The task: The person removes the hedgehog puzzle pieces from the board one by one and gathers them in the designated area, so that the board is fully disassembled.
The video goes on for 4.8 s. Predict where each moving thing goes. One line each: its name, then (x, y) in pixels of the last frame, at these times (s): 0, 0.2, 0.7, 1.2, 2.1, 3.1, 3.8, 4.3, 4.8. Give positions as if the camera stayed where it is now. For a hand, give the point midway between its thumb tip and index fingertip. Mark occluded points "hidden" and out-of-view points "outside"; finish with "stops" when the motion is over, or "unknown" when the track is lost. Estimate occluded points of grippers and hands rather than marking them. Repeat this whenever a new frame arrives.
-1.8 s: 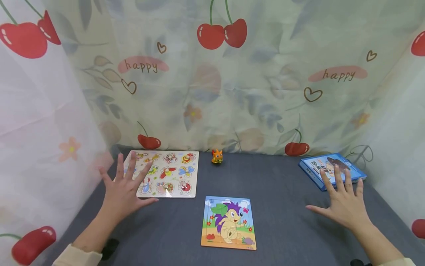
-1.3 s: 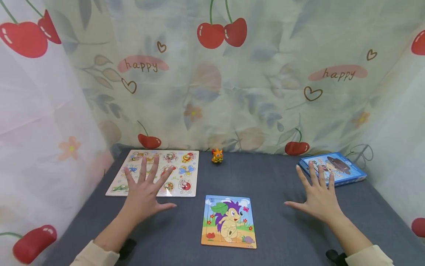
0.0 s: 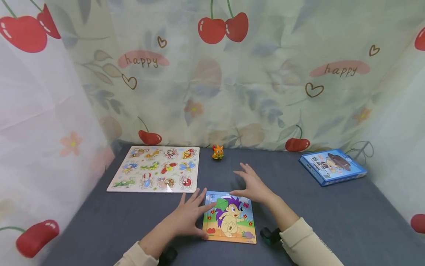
blue jigsaw piece with green leaf: (216, 201) (216, 201) (216, 201) (216, 201) (216, 201) (216, 200) (215, 199) (224, 195) (239, 193)
left hand: (215, 215) (217, 219) (218, 224) stops
right hand: (232, 180) (224, 183) (216, 191) (213, 196) (213, 197) (215, 195) (217, 193) (226, 189) (240, 186)

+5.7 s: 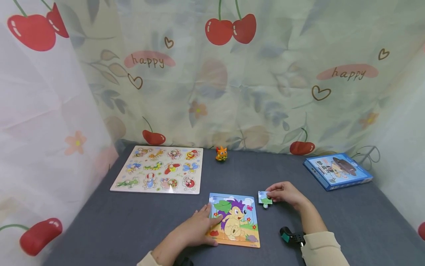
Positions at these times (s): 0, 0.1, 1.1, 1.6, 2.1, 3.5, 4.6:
right hand: (264, 190) (265, 190) (269, 193) (269, 193) (270, 194) (243, 188) (231, 199)

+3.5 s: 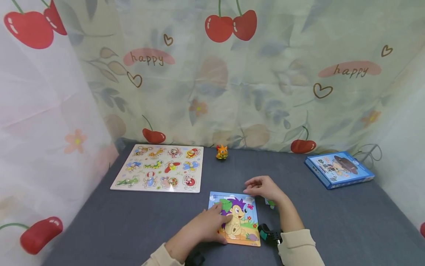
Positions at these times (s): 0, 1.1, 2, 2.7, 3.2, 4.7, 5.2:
purple and green jigsaw piece: (232, 202) (232, 202) (232, 202) (232, 201) (233, 201) (246, 199) (261, 197)
right hand: (244, 186) (231, 197) (231, 195) (232, 195) (236, 196) (249, 194) (263, 192)

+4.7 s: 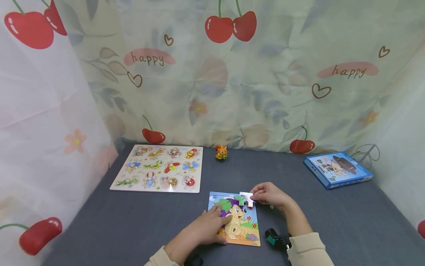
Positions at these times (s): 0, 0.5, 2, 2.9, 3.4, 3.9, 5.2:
purple and green jigsaw piece: (246, 199) (261, 197) (292, 200) stops
right hand: (248, 194) (263, 192) (293, 193) (290, 195) stops

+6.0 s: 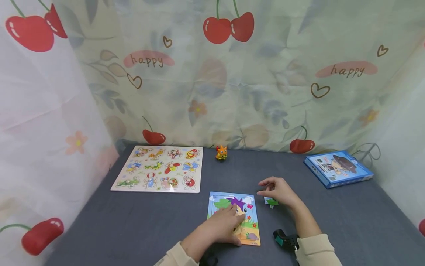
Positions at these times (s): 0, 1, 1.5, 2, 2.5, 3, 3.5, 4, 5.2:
blue jigsaw piece with pink butterfly: (247, 204) (247, 204) (246, 204) (247, 204) (247, 203) (247, 203) (248, 202) (255, 198) (293, 192)
right hand: (257, 187) (242, 196) (241, 198) (242, 197) (244, 197) (246, 196) (248, 194) (256, 191) (293, 187)

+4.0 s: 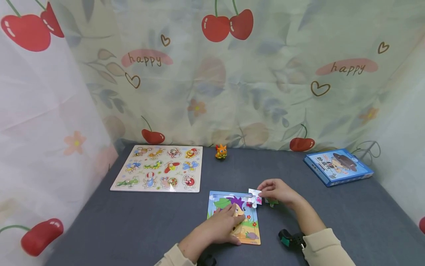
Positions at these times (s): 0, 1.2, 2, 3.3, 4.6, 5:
blue jigsaw piece with pink butterfly: (255, 197) (293, 191) (310, 196) (313, 200) stops
right hand: (256, 190) (293, 185) (307, 187) (310, 193) stops

